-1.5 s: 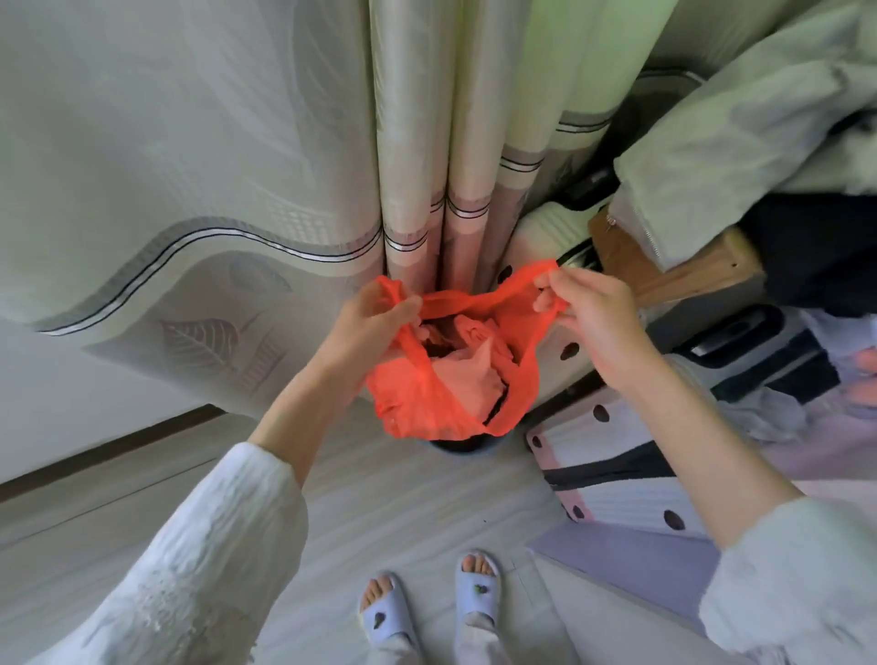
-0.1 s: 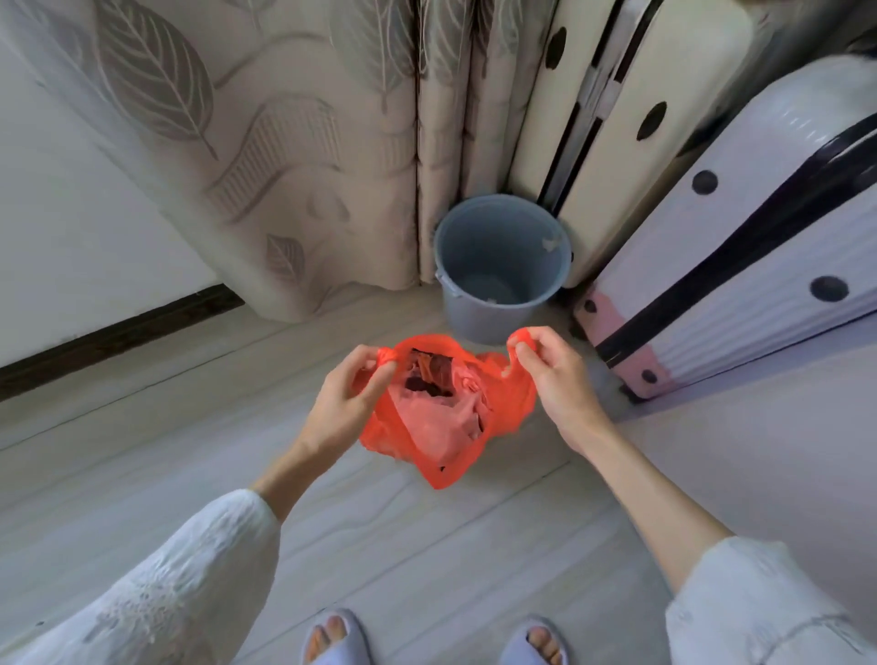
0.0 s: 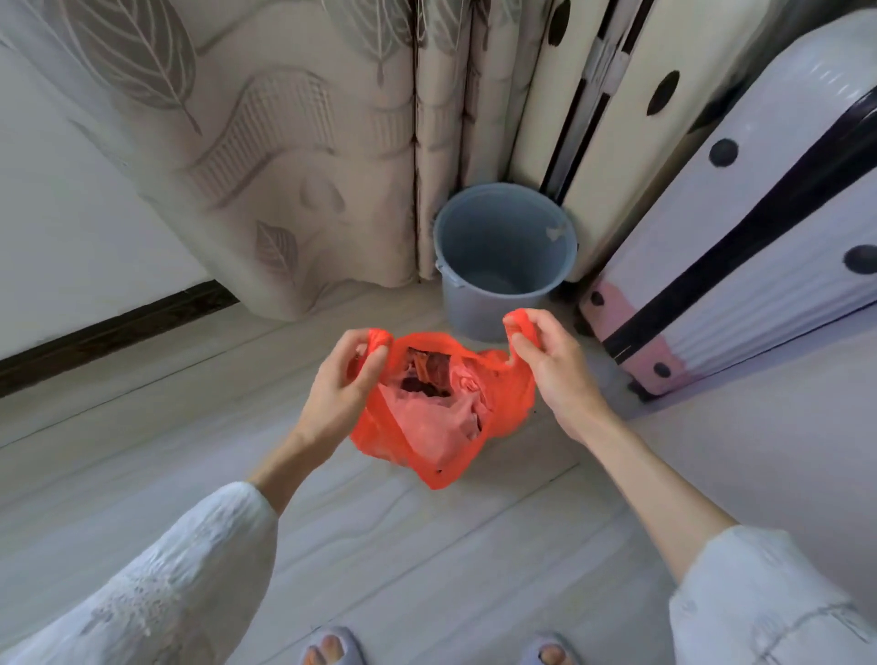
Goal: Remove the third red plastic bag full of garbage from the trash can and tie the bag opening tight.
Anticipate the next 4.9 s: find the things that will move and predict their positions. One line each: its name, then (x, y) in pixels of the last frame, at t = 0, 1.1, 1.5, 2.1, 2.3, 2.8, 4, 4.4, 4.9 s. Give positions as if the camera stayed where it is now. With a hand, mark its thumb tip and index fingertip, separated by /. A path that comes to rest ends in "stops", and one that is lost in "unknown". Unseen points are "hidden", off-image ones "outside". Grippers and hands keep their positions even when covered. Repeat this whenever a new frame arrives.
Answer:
red plastic garbage bag: (441, 407) (419, 442) (414, 450) (412, 459) (412, 462) (411, 459) (416, 466) (423, 476) (427, 483)
left hand: (390, 346)/(395, 345) (352, 323)/(350, 324) (367, 410)/(347, 357) (335, 366)/(341, 390) (358, 382)/(351, 383) (345, 391)/(342, 409) (364, 398)/(366, 411) (384, 401)/(394, 419) (405, 410)/(401, 416)
right hand: (510, 336)/(501, 323) (443, 351)/(446, 335) (475, 339)/(455, 360) (471, 365)/(456, 392) (464, 372)/(440, 396) (482, 375)/(466, 405) (466, 391)/(461, 412) (457, 401)/(446, 407) (422, 423)/(428, 440)

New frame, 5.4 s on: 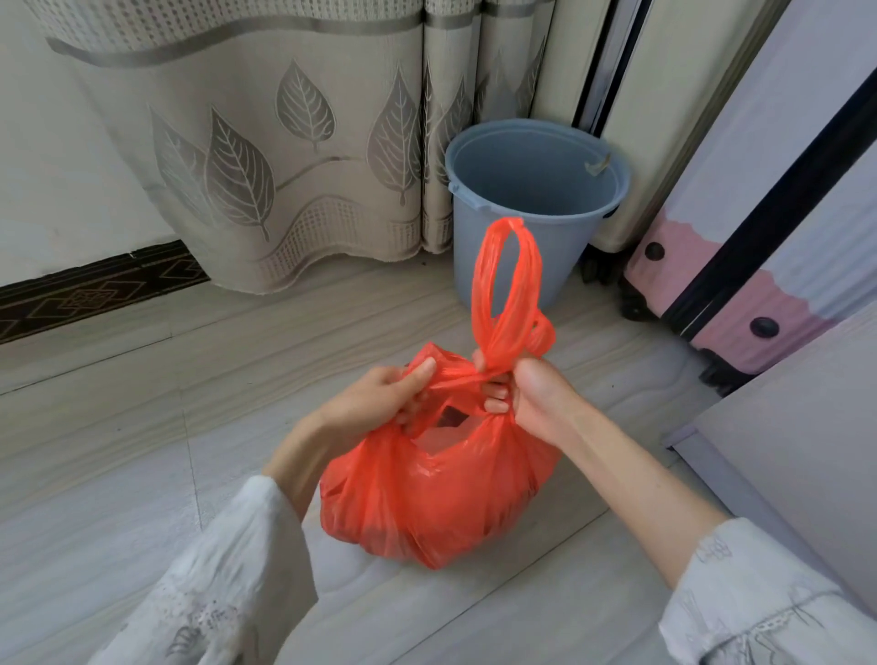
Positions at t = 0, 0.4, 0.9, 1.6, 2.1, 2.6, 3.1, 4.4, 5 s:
red plastic garbage bag: (438, 473) (436, 467) (435, 456) (434, 454) (436, 455) (436, 443) (452, 454) (474, 469) (482, 491)
left hand: (438, 361)/(426, 399) (421, 341)/(419, 394) (409, 354)/(396, 374) (387, 365)/(389, 374) (382, 372)/(398, 376) (360, 317)/(367, 297) (303, 385)/(303, 349) (407, 346)/(422, 374) (399, 367)/(409, 394)
right hand: (476, 360)/(479, 364) (458, 371)/(489, 396) (489, 316)/(462, 339) (502, 302)/(485, 337) (500, 314)/(492, 351) (537, 294)/(518, 322) (615, 373)/(618, 379) (577, 350)/(568, 389) (562, 374)/(562, 410)

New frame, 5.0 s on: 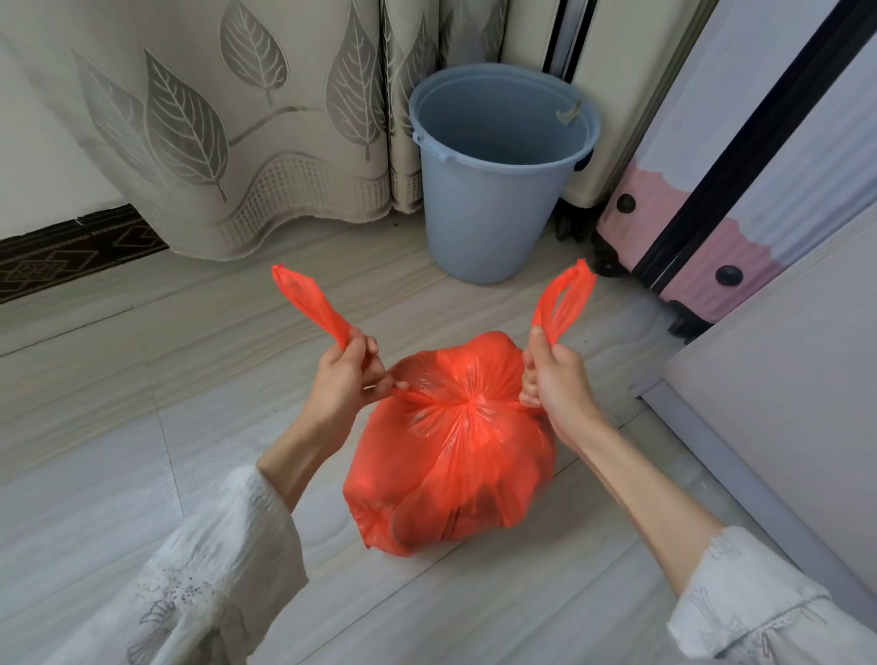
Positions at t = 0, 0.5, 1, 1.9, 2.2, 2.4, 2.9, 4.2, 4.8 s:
red plastic garbage bag: (452, 441) (437, 435) (421, 439) (431, 436) (430, 440) (434, 451) (420, 458) (418, 446) (438, 449)
left hand: (365, 325)/(376, 351) (383, 284)/(397, 310) (406, 332)/(372, 295) (421, 350)/(417, 405) (443, 392)/(445, 381) (459, 401)/(456, 385) (445, 392)/(443, 395) (432, 392)/(441, 374) (434, 400)/(428, 410)
right hand: (530, 326)/(530, 361) (435, 345)/(431, 360) (405, 348)/(414, 388) (454, 340)/(453, 360) (453, 355)/(456, 377) (454, 363)/(459, 385) (441, 398)/(445, 390) (448, 388)/(442, 377) (464, 356)/(471, 357)

